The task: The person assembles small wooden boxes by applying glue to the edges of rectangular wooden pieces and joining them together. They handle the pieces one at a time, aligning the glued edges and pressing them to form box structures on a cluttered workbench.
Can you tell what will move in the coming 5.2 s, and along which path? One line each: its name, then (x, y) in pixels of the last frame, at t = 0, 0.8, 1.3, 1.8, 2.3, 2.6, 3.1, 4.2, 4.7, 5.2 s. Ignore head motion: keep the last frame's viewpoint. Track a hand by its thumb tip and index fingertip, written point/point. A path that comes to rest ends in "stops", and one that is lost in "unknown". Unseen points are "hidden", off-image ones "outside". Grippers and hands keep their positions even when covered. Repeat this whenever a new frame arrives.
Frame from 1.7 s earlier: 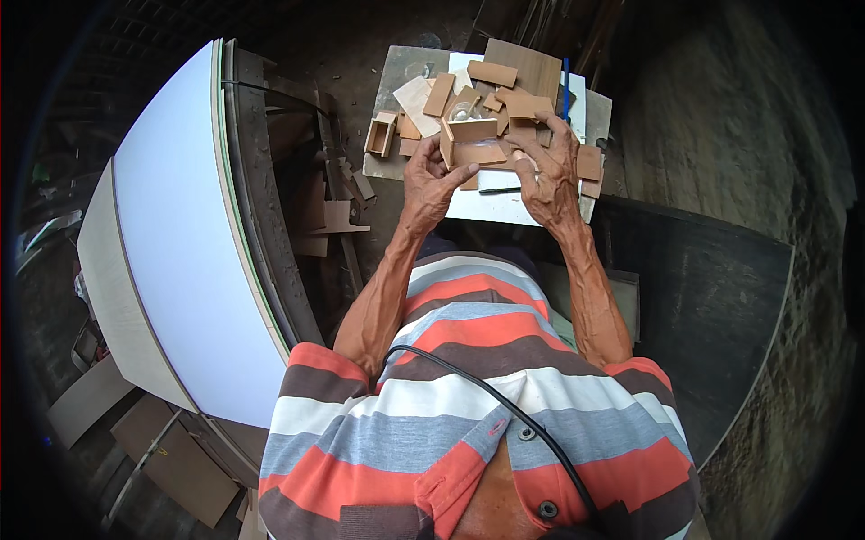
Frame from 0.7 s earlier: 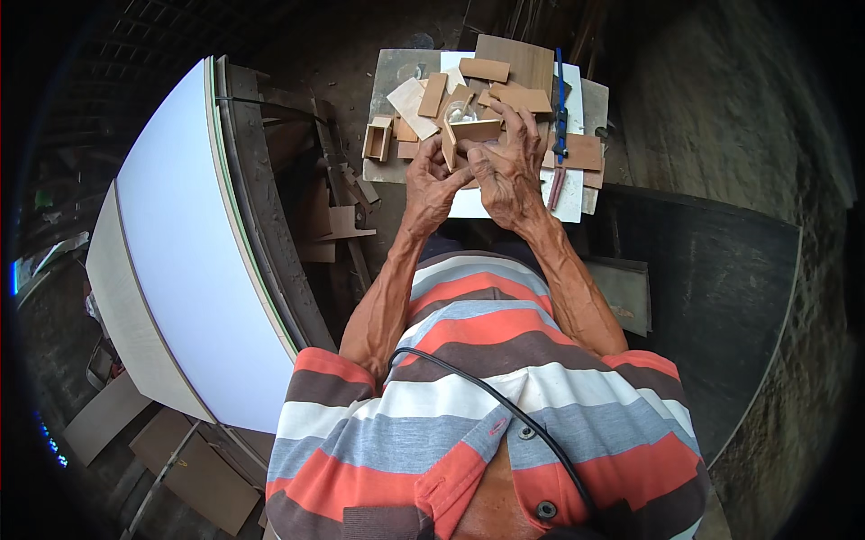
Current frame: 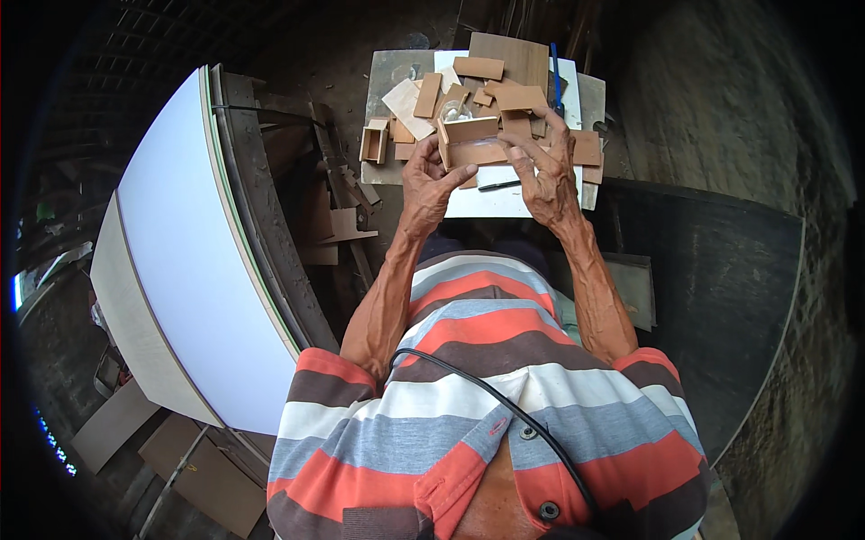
partly assembled three-sided wooden box: (468, 140) (473, 144) (453, 136) (462, 134) (486, 149) (470, 147) (468, 140) (441, 143) (440, 168) (461, 171)
left hand: (474, 168)/(453, 135) (481, 172)/(462, 139) (447, 163)/(451, 135) (456, 159)/(458, 134) (483, 170)/(476, 146) (466, 166)/(461, 146) (460, 157)/(458, 137) (438, 164)/(433, 140) (441, 190)/(431, 169) (462, 195)/(450, 173)
right hand: (517, 152)/(512, 140) (492, 158)/(487, 150) (521, 162)/(504, 135) (521, 163)/(512, 138) (527, 171)/(491, 146) (549, 169)/(513, 150) (529, 188)/(508, 152) (523, 187)/(513, 162) (552, 168)/(554, 139) (548, 163)/(544, 137)

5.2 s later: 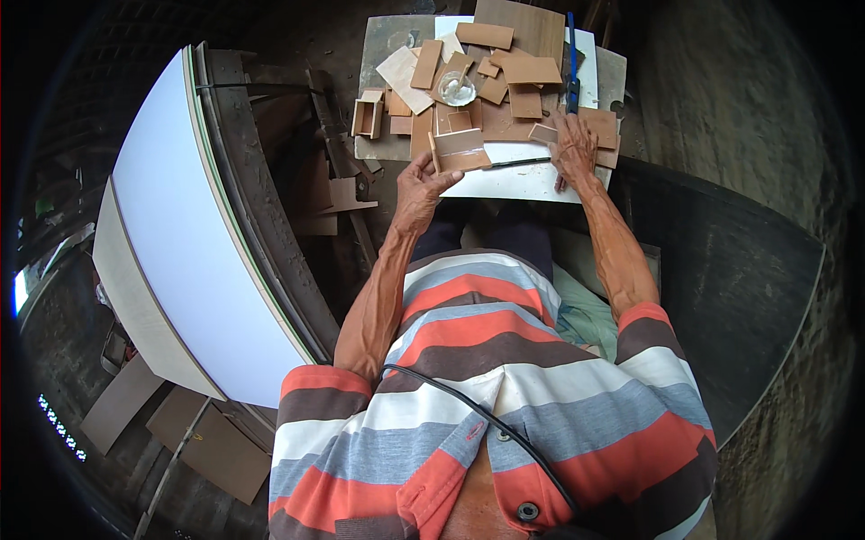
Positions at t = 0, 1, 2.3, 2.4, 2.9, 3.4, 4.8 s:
partly assembled three-sided wooden box: (459, 150) (522, 142) (519, 135) stops
small pale rectangular wooden piece: (543, 134) (588, 185) (586, 178) (584, 169) (482, 150) hidden hidden
thin wooden glue stick: (462, 78) (462, 78) (462, 78) (462, 78) (462, 78) (460, 75) (486, 80)
left hand: (460, 176)/(449, 150) (519, 163)/(505, 130) (504, 149)/(488, 107) (498, 151)/(484, 113) (481, 148)/(486, 139) (450, 146)/(443, 144) (456, 130)/(454, 123)
right hand: (558, 142)/(555, 113) (587, 189)/(584, 173) (590, 183)/(588, 172) (590, 173)/(586, 163) (501, 149)/(497, 140) (469, 79)/(479, 63) (515, 80)/(515, 79)

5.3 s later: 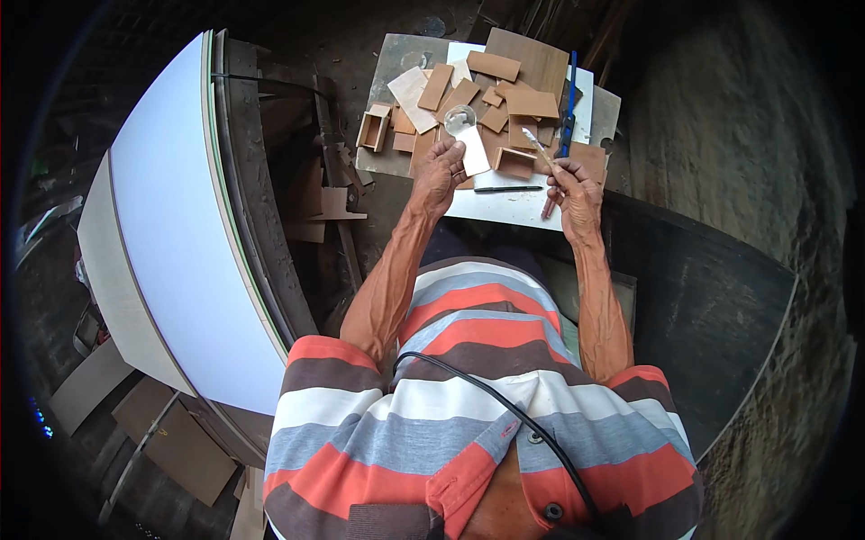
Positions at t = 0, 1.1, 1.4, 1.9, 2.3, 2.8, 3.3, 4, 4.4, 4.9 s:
small pale rectangular wooden piece: (472, 150) (525, 197) (525, 194) (514, 191) (511, 189) (509, 184) (504, 178) (507, 166) (501, 165) (500, 161)
thin wooden glue stick: (539, 148) (563, 202) (568, 195) (550, 196) (547, 189) (547, 177) (542, 180) (544, 162) (530, 174) (536, 171)
left hand: (460, 143)/(461, 143) (519, 184)/(522, 184) (520, 186)/(522, 184) (507, 182)/(510, 180) (505, 178)/(507, 176) (502, 173)/(506, 172) (500, 170)/(505, 162) (497, 158)/(504, 151) (493, 155)/(500, 150) (490, 153)/(495, 149)
right hand: (558, 168)/(556, 164) (578, 210)/(571, 204) (582, 207)/(571, 201) (565, 203)/(558, 198) (562, 200)/(560, 193) (560, 193)/(559, 186) (558, 195)/(554, 189) (554, 181)/(548, 179) (541, 190)/(536, 184) (550, 187)/(548, 180)

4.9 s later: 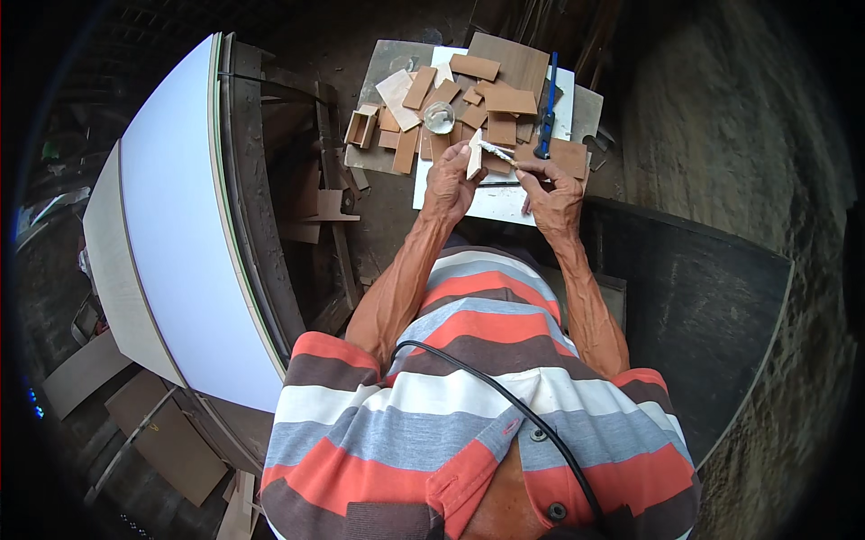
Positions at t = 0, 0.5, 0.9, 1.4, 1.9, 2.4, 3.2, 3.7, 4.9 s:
small pale rectangular wooden piece: (474, 154) (475, 155) (475, 156) (473, 154) (472, 162) (451, 186) (456, 174) (446, 161) (488, 150)
thin wooden glue stick: (503, 157) (510, 161) (503, 161) (499, 177) (502, 137) (455, 115) (455, 117) (492, 127) (519, 149)
left hand: (464, 145)/(470, 142) (463, 147)/(471, 143) (465, 148)/(472, 143) (463, 146)/(471, 141) (465, 155)/(471, 150) (443, 175)/(428, 139) (448, 171)/(427, 131) (438, 154)/(434, 142) (483, 157)/(480, 155)
right hand: (522, 176)/(521, 170) (534, 178)/(531, 174) (524, 179)/(520, 175) (524, 185)/(520, 181) (520, 150)/(519, 148) (471, 118)/(474, 115) (463, 120)/(470, 116) (513, 139)/(513, 135) (542, 169)/(541, 165)

